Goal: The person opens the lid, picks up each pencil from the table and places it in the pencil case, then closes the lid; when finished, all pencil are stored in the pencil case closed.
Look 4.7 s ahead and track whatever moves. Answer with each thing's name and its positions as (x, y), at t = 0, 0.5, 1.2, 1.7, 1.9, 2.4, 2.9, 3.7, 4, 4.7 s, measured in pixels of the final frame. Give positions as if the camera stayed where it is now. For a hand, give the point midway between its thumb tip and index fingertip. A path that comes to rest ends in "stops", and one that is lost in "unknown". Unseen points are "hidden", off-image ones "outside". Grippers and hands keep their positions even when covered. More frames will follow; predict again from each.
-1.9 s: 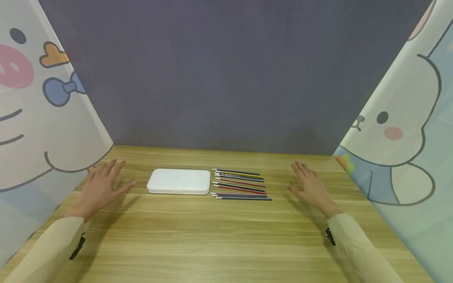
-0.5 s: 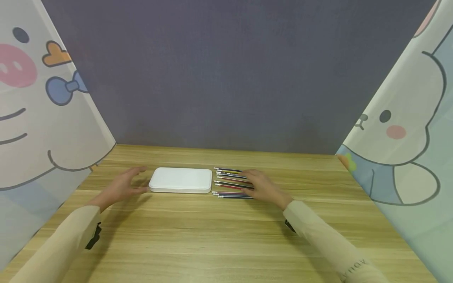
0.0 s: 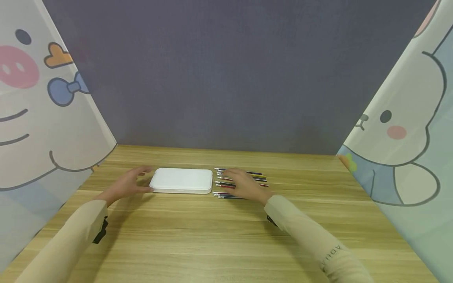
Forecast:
right hand: (220, 185) (201, 185) (183, 189) stops

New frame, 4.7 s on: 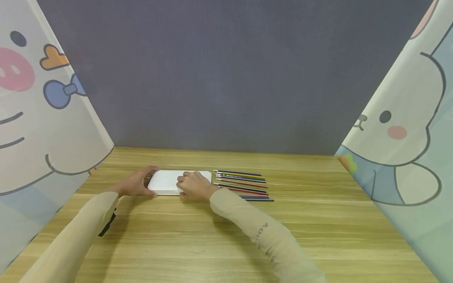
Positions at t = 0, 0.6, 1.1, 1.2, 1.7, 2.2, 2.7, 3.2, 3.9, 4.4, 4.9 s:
right hand: (179, 193) (176, 186) (176, 174) (176, 172) (178, 164) (182, 157) (184, 155) (186, 155) (186, 155) (187, 153) (197, 153)

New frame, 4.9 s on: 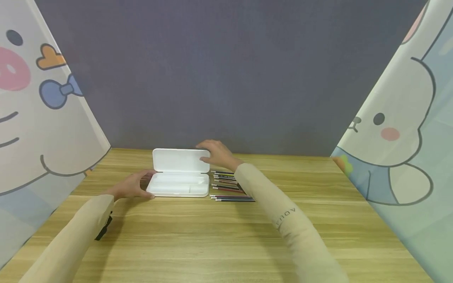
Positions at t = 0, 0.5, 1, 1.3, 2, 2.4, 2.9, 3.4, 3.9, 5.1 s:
dark blue pencil: (243, 200) (243, 200) (243, 200) (243, 200) (243, 198) (242, 199) (243, 201) (242, 198) (232, 185) (193, 176)
right hand: (195, 153) (213, 166) (226, 184) (230, 195) (235, 205) (235, 205) (235, 206) (234, 203) (223, 190) (183, 179)

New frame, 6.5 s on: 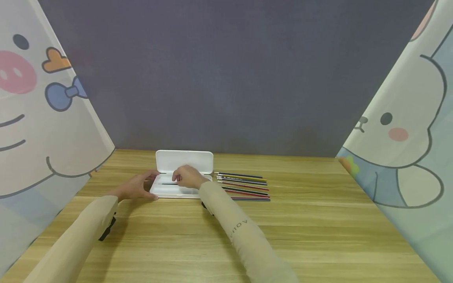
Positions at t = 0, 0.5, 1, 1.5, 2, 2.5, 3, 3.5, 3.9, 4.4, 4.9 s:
dark blue pencil: (243, 200) (243, 200) (243, 200) (243, 200) (243, 200) (241, 199) (241, 200) (241, 201) (239, 193) (223, 188) (207, 184)
right hand: (172, 184) (174, 182) (185, 185) (206, 193) (225, 198) (239, 202) (241, 205) (241, 205) (236, 197) (220, 192) (205, 187)

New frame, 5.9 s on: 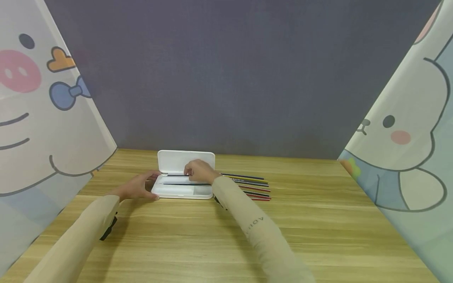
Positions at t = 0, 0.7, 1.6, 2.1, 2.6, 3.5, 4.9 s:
red pencil: (258, 200) (258, 200) (258, 200) (258, 200) (258, 200) (241, 196) (234, 189)
right hand: (185, 179) (181, 184) (183, 181) (195, 185) (216, 189) (239, 202) (229, 191)

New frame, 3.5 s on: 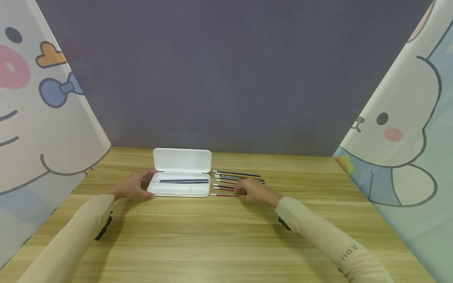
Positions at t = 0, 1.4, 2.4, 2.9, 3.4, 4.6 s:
red pencil: (239, 195) (231, 188) (198, 180) (185, 176) (184, 178) (182, 180)
right hand: (236, 200) (225, 189) (194, 181) (181, 179) stops

